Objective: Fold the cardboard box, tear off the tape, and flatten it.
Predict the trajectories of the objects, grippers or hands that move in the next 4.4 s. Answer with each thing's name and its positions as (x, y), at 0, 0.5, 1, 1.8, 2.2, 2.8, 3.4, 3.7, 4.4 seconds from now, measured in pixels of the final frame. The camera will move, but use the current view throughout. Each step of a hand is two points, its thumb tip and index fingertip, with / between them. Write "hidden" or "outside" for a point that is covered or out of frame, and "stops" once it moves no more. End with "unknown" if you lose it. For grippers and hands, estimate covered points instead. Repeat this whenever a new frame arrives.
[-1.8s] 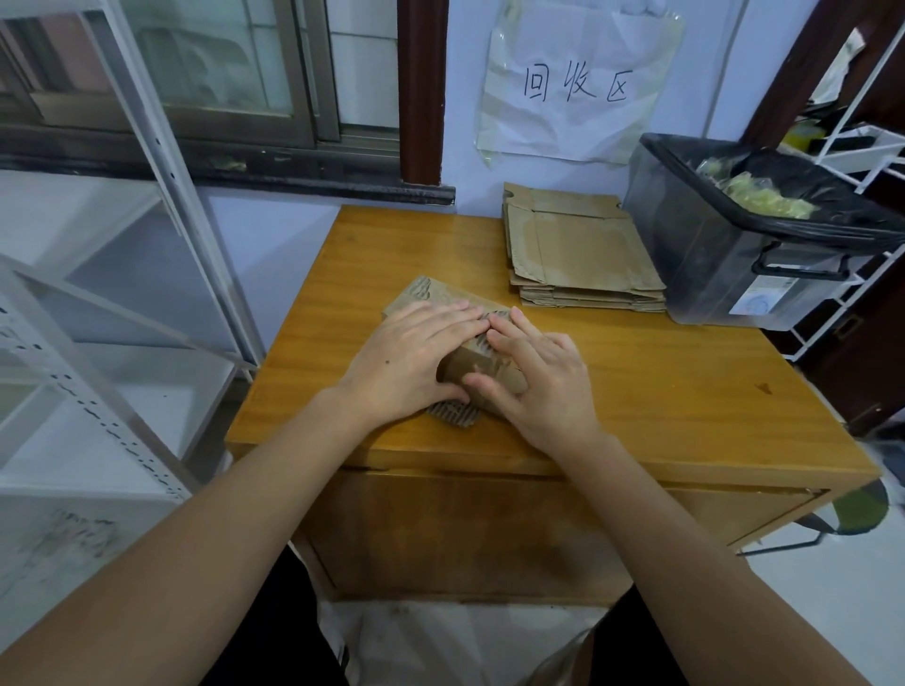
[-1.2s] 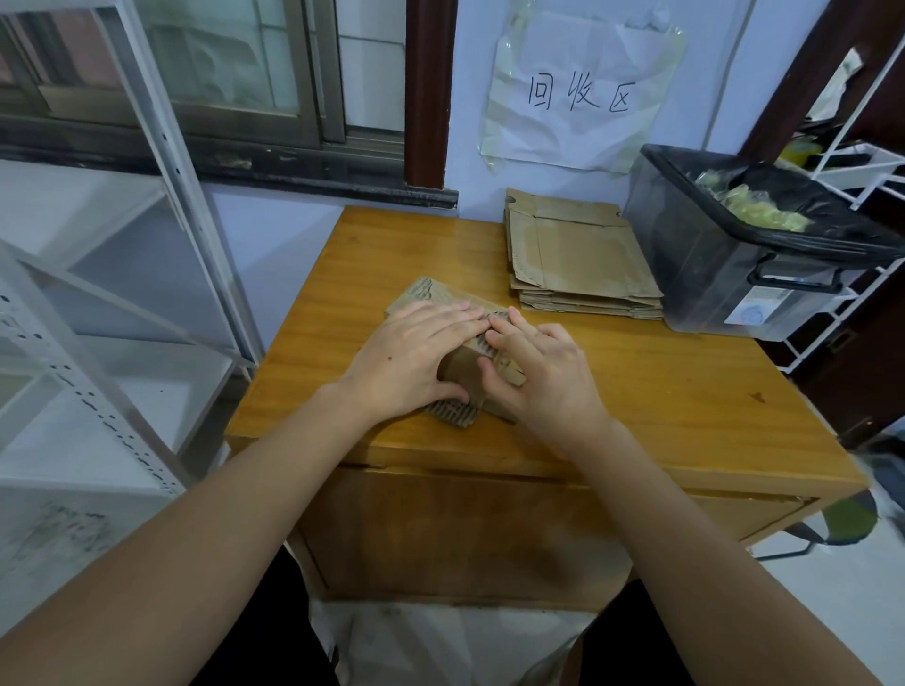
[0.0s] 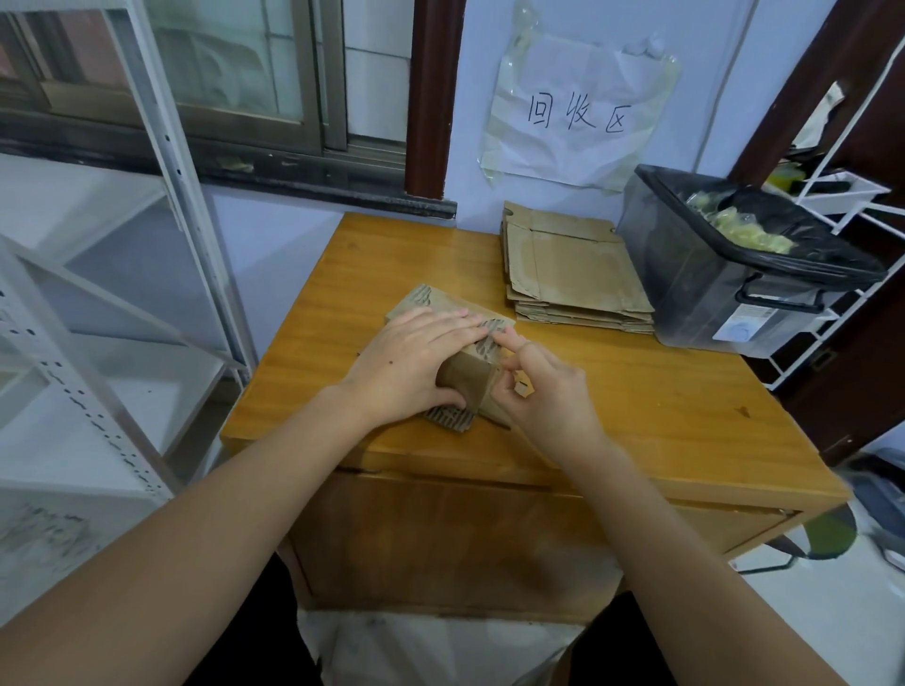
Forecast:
left hand: (466, 403)/(479, 321) (467, 403)/(477, 320) (467, 403)/(477, 320) (503, 410)/(479, 326) (481, 398)/(467, 325) (474, 397)/(464, 324) (477, 399)/(465, 324) stops
right hand: (504, 375)/(501, 361) (485, 367)/(501, 373) (480, 391)/(498, 384) (491, 373)/(493, 346) (484, 376)/(484, 342) (477, 377)/(480, 344) (484, 369)/(482, 345) (485, 383)/(479, 346) (485, 374)/(479, 343)

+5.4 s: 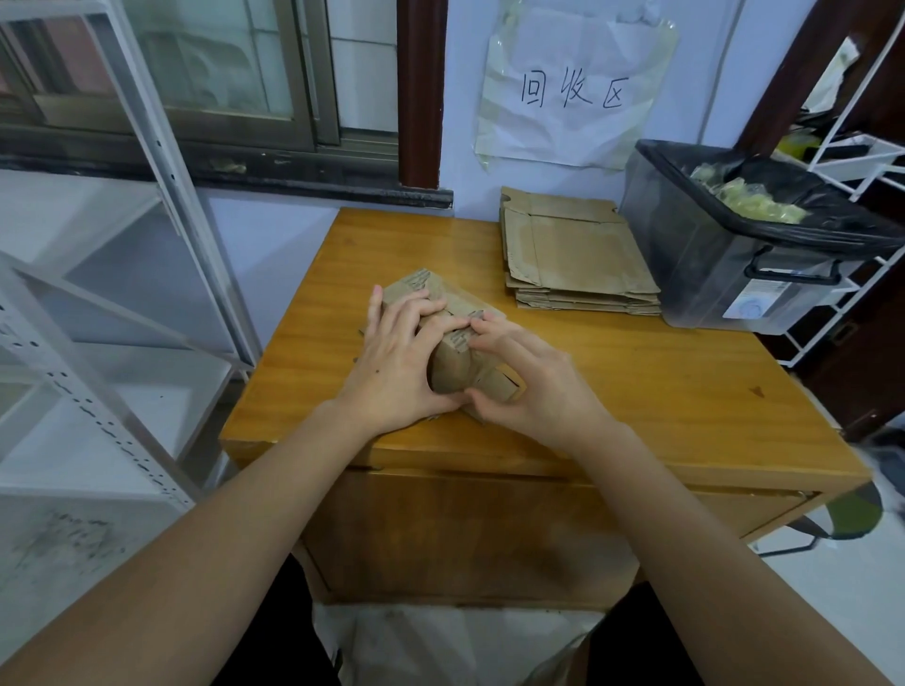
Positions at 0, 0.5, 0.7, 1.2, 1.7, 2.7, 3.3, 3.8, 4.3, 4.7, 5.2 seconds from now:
small brown cardboard box: (445, 348) (445, 349) (445, 348) (438, 353) (444, 353) (442, 323) (434, 346) (430, 349) stops
strip of clear yellowish packing tape: hidden hidden (474, 340) (474, 351) (478, 334) (439, 323) (409, 336) (409, 323) (406, 322) (396, 320) (414, 301)
left hand: (474, 390)/(463, 314) (474, 397)/(465, 315) (466, 393)/(459, 314) (448, 395)/(435, 319) (440, 393)/(436, 319) (459, 377)/(411, 297) (431, 398)/(407, 299) stops
right hand: (472, 390)/(469, 344) (496, 351)/(483, 339) (487, 354)/(475, 322) (476, 370)/(468, 327) (475, 372)/(466, 332) (462, 361)/(459, 338) (419, 361)/(425, 344) (434, 347)/(437, 345) (445, 350)/(446, 352) (419, 360)/(427, 355) (449, 325)/(436, 327)

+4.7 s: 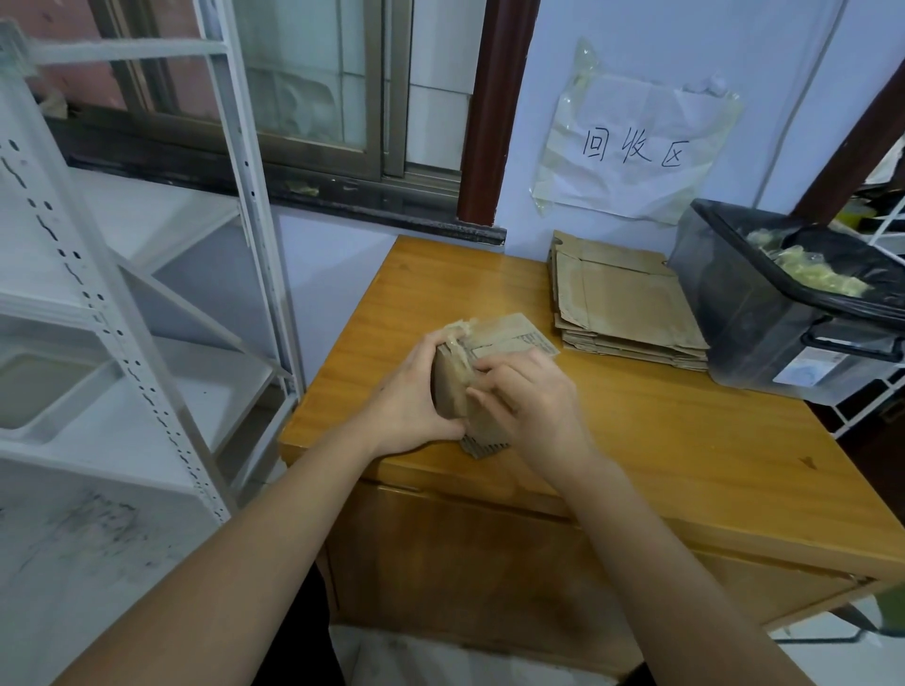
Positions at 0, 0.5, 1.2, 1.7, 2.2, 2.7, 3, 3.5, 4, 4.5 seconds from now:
small brown cardboard box: (482, 382) (482, 387) (485, 387) (486, 393) (488, 393) (488, 392) (489, 393) (489, 396) (493, 397) (499, 396)
strip of clear yellowish packing tape: (457, 349) (477, 333) (476, 350) (466, 343) (486, 338) (488, 344) (492, 347) (493, 357) (504, 358) (540, 341)
right hand: (475, 389)/(482, 386) (508, 360)/(495, 360) (503, 364)/(477, 347) (471, 370)/(465, 338) (497, 338)/(503, 343) (507, 343)/(490, 335) (527, 349)/(508, 344) (509, 358)/(484, 343) (502, 369)/(499, 356) (537, 351)/(536, 341)

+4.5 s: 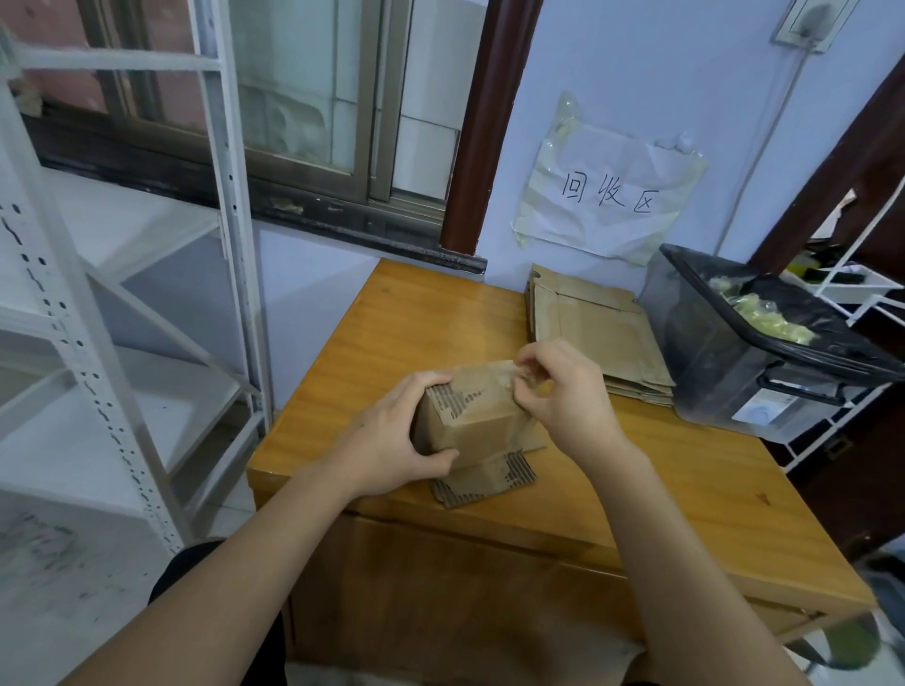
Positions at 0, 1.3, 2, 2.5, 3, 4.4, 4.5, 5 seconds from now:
left hand: (461, 452)/(453, 375) (471, 429)/(462, 354) (508, 439)/(483, 367) (508, 439)/(483, 366) (513, 443)/(490, 369) (513, 446)/(495, 362) (511, 447)/(496, 362) (506, 452)/(497, 362)
right hand: (516, 382)/(515, 374) (524, 404)/(547, 354) (509, 387)/(516, 394) (529, 375)/(527, 383) (512, 385)/(530, 397) (522, 426)/(526, 390) (523, 430)/(529, 386) (536, 431)/(535, 386)

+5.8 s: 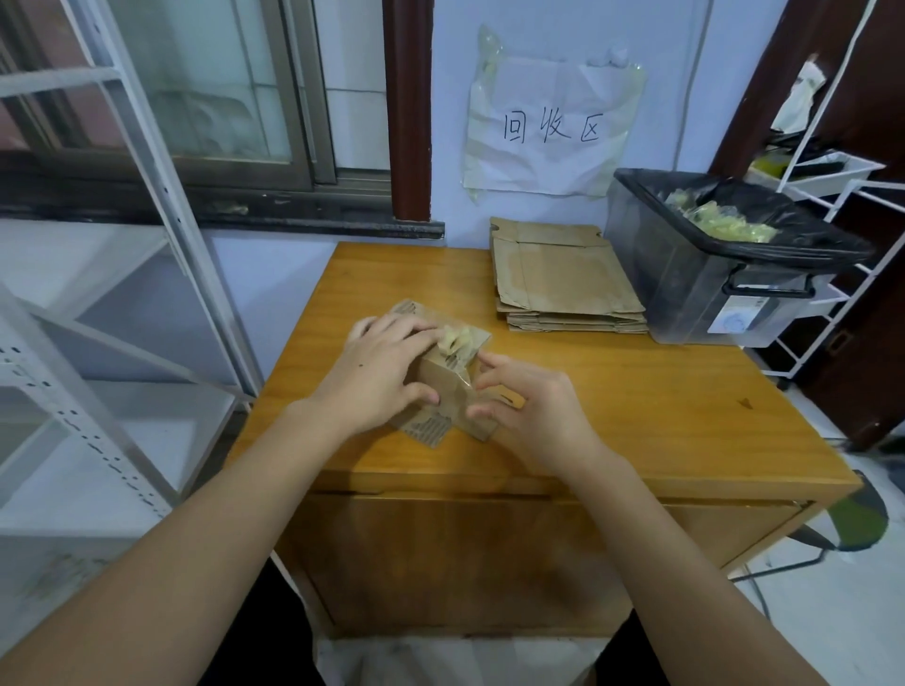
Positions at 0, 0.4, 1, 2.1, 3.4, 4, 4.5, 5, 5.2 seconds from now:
small brown cardboard box: (437, 372) (436, 373) (438, 374) (434, 369) (452, 393) (490, 406) (529, 397) (578, 378) (585, 377)
strip of clear yellowish packing tape: (457, 342) (444, 337) (474, 354) (463, 374) (487, 394) (520, 417) (592, 389) (640, 317) (689, 276)
left hand: (447, 392)/(443, 322) (470, 408)/(434, 331) (462, 408)/(441, 335) (444, 407)/(435, 333) (428, 416)/(457, 354) (496, 443)/(495, 367) (569, 433)/(535, 375) (575, 399)/(569, 359) (569, 393)/(565, 354)
right hand: (466, 411)/(472, 394) (471, 375)/(452, 356) (487, 377)/(496, 376) (476, 386)/(465, 365) (501, 407)/(494, 376) (500, 431)/(518, 383) (593, 369)/(611, 361) (652, 319)/(665, 309) (710, 274)/(720, 278)

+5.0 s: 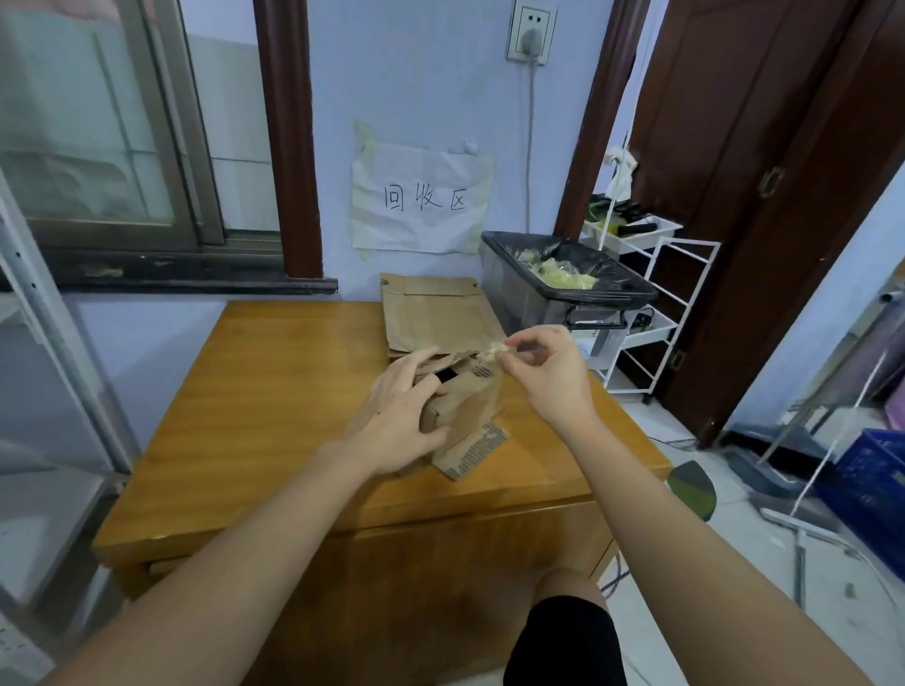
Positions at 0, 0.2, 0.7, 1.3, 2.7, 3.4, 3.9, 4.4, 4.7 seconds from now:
small brown cardboard box: (452, 407) (459, 407) (462, 399) (460, 399) (388, 424) (391, 419) (392, 410) (369, 418) (365, 407)
strip of clear yellowish packing tape: (491, 352) (526, 318) (561, 272) (551, 276) hidden hidden hidden hidden hidden
left hand: (451, 426)/(445, 393) (447, 421)/(443, 389) (445, 418)/(442, 385) (447, 416)/(444, 380) (389, 434)/(363, 356) (398, 429)/(363, 361) (405, 440)/(355, 366) (365, 476)/(362, 396) (384, 453)/(383, 386)
right hand: (501, 353)/(507, 345) (540, 315)/(547, 318) (570, 270)/(567, 268) (565, 283)/(565, 287) (394, 441)/(410, 359) (413, 438)/(409, 381) (386, 421)/(421, 374) (373, 434)/(410, 350) (386, 442)/(384, 360)

